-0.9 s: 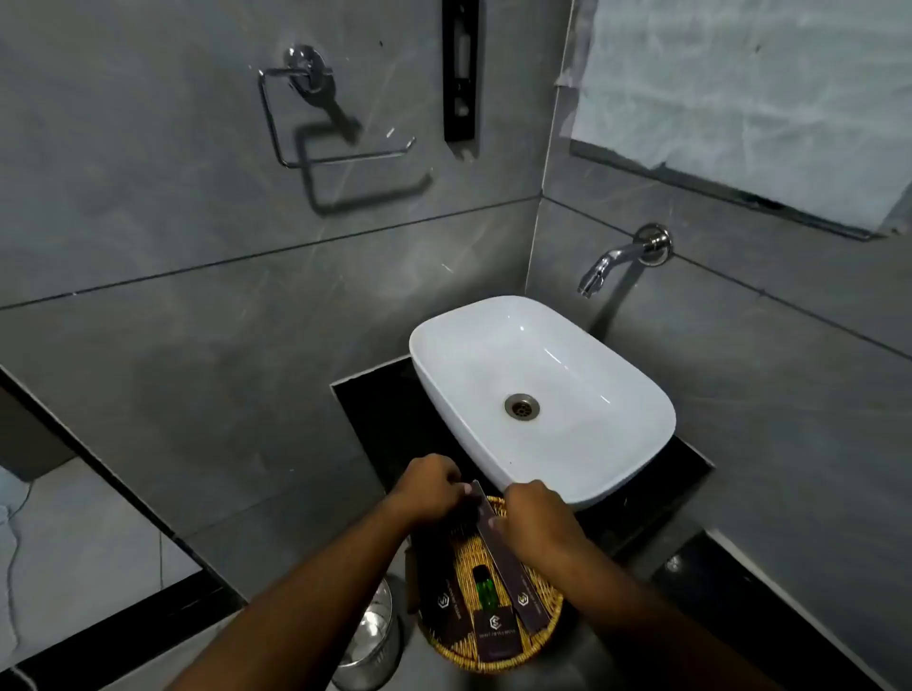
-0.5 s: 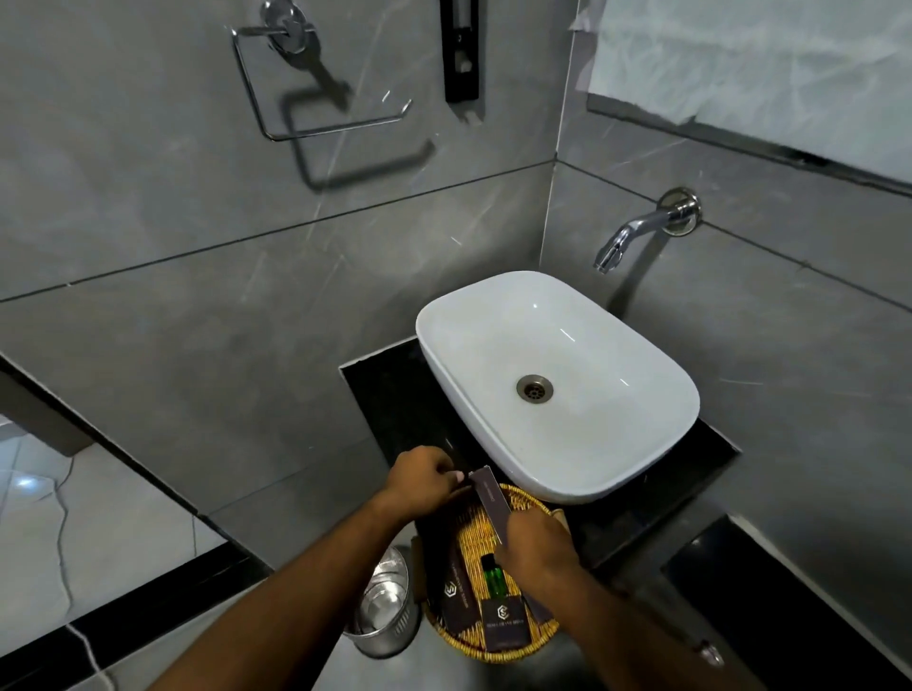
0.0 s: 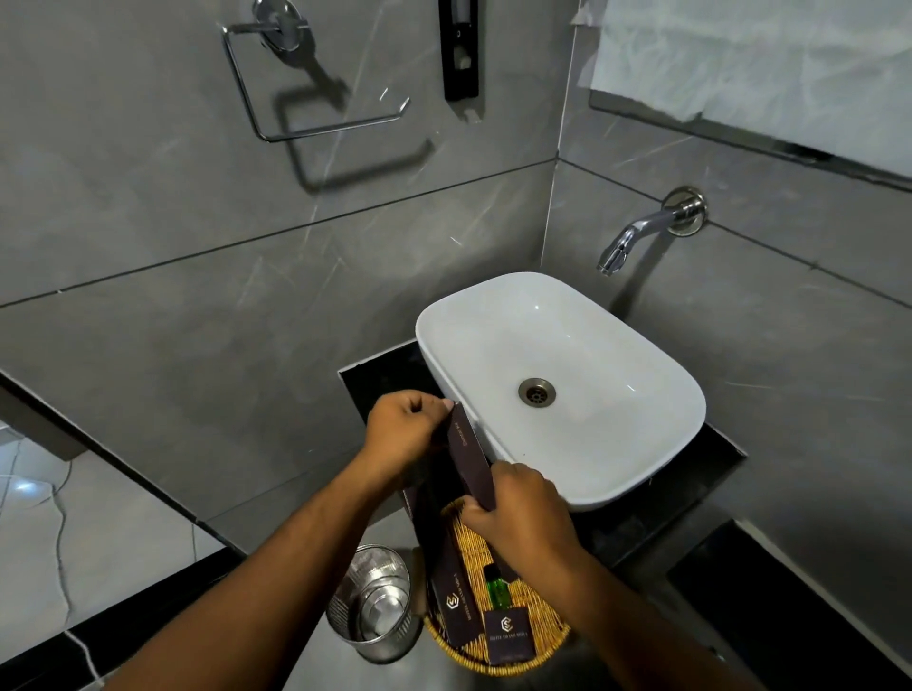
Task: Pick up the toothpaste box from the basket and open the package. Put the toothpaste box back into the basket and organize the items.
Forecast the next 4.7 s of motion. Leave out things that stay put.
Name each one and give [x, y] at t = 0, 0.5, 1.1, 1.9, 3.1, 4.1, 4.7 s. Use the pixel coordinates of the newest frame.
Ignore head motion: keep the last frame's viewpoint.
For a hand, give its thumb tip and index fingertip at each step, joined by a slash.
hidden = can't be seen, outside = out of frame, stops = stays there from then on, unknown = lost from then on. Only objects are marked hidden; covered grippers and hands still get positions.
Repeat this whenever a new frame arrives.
long maroon dental kit box: [479, 477] [461, 442] [471, 453] [462, 441] [442, 309] [486, 423] [449, 484]
white toothbrush: hidden hidden hidden hidden [489, 443] hidden [476, 539]
small toothpaste tube: hidden hidden hidden hidden [503, 447] hidden [482, 496]
left hand: [450, 402]/[449, 427] [469, 417]/[477, 417] [485, 420]/[492, 413] [437, 447]/[440, 446] [469, 309]/[465, 300] [525, 540]/[507, 392] [465, 436]/[447, 456]
right hand: [461, 491]/[488, 485] [457, 436]/[474, 416] [469, 354]/[459, 333] [541, 387]/[524, 373] [511, 415]/[488, 433] [484, 403]/[461, 413] [462, 431]/[455, 427]

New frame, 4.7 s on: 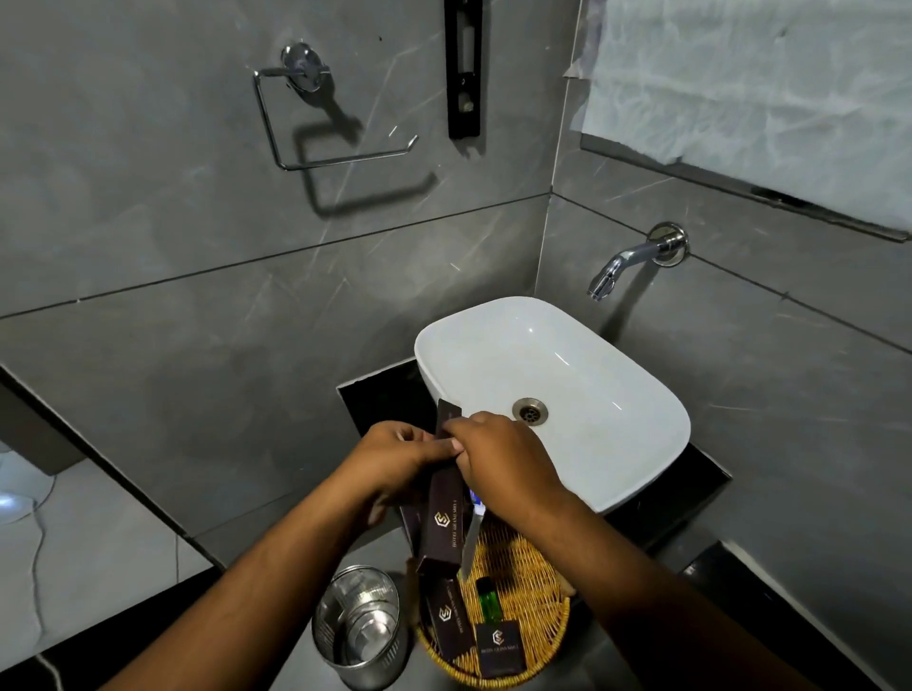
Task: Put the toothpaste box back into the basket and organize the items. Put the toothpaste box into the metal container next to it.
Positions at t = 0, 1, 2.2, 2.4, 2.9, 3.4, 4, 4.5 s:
long maroon dental kit box: [446, 492] [336, 538] [375, 607] stops
white toothbrush: [472, 539] [482, 539] [501, 553] [509, 562] [514, 579] stops
small toothpaste tube: [477, 503] hidden [477, 484] [492, 457] [500, 469] [518, 503] [522, 558] [532, 573]
left hand: [463, 444]/[445, 463] [342, 552]/[334, 539] [521, 572]/[514, 580] [515, 565]/[519, 576] [491, 573]/[492, 570] [502, 556]/[500, 547] [524, 572]/[522, 580] [532, 587]/[533, 596]
right hand: [460, 440]/[452, 437] [475, 504]/[479, 498] [469, 448]/[489, 465] [485, 419]/[508, 435] [491, 428]/[515, 446] [494, 471]/[526, 482] [508, 471]/[523, 477] [523, 495]/[534, 467]

